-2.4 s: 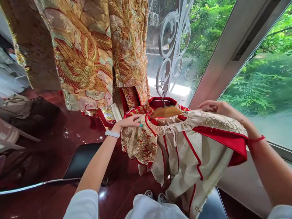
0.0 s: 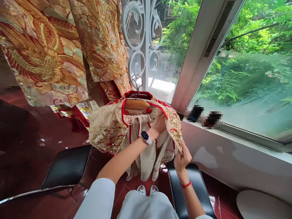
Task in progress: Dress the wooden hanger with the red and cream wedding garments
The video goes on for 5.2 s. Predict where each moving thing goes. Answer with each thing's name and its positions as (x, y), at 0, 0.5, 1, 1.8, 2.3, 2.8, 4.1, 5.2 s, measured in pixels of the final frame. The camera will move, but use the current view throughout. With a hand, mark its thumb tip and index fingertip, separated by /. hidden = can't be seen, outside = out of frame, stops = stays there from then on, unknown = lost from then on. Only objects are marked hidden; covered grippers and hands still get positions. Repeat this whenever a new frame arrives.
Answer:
cream and gold embroidered jacket with red trim: (135, 127) (138, 126) (138, 127) (136, 119) (142, 124) (143, 126) (146, 131) (144, 131)
right hand: (184, 148)/(182, 139) (179, 150)/(182, 138) (166, 149)/(167, 137) (177, 99)/(174, 97) (161, 131)/(160, 122) (189, 111)/(189, 120) (156, 155)/(156, 158) (147, 142)/(148, 147)

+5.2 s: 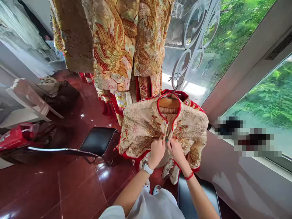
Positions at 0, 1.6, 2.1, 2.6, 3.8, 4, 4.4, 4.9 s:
cream and gold embroidered jacket with red trim: (165, 131) (162, 127) (155, 126) (158, 132) (158, 127) (157, 127) (162, 129) (165, 126)
left hand: (162, 142)/(164, 142) (130, 151)/(129, 150) (125, 158)/(125, 160) (140, 164)/(136, 162) (108, 139)/(115, 138) (101, 137)/(107, 131) (136, 146)/(139, 142) (132, 144)/(133, 139)
right hand: (167, 142)/(166, 148) (163, 134)/(162, 130) (144, 94)/(143, 97) (138, 117)/(134, 112) (134, 127)/(124, 127) unknown

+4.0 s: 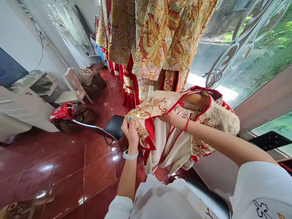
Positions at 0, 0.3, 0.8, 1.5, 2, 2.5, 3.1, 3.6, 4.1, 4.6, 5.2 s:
cream and gold embroidered jacket with red trim: (182, 120) (184, 125) (188, 123) (183, 124) (183, 127) (180, 122) (182, 120) (183, 121) (181, 123) (179, 122) (181, 126)
left hand: (132, 118)/(135, 116) (157, 136)/(158, 132) (152, 132)/(155, 128) (207, 108)/(229, 108) (221, 105)/(219, 110) (218, 103)/(219, 107) (222, 103)/(223, 105) (208, 108)/(224, 103) (186, 137)/(186, 141) (177, 135)/(178, 136) (149, 137)/(150, 135)

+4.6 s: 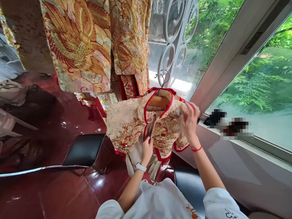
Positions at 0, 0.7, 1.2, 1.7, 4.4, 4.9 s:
cream and gold embroidered jacket with red trim: (150, 127) (156, 126) (155, 134) (154, 129) (159, 133) (158, 132)
left hand: (153, 139)/(153, 139) (125, 151)/(126, 148) (156, 166)/(158, 161) (156, 153)/(156, 146) (146, 171)/(142, 166) (153, 173)/(149, 165)
right hand: (182, 116)/(183, 110) (170, 153)/(174, 152) unknown

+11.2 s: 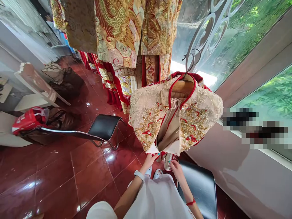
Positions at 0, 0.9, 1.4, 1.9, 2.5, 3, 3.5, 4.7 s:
left hand: (161, 154)/(157, 157) (159, 153)/(158, 157) (160, 152)/(159, 156) (160, 151)/(160, 155) (158, 149)/(159, 148) (162, 141)/(163, 142) (163, 135)/(165, 135) (129, 106)/(132, 103)

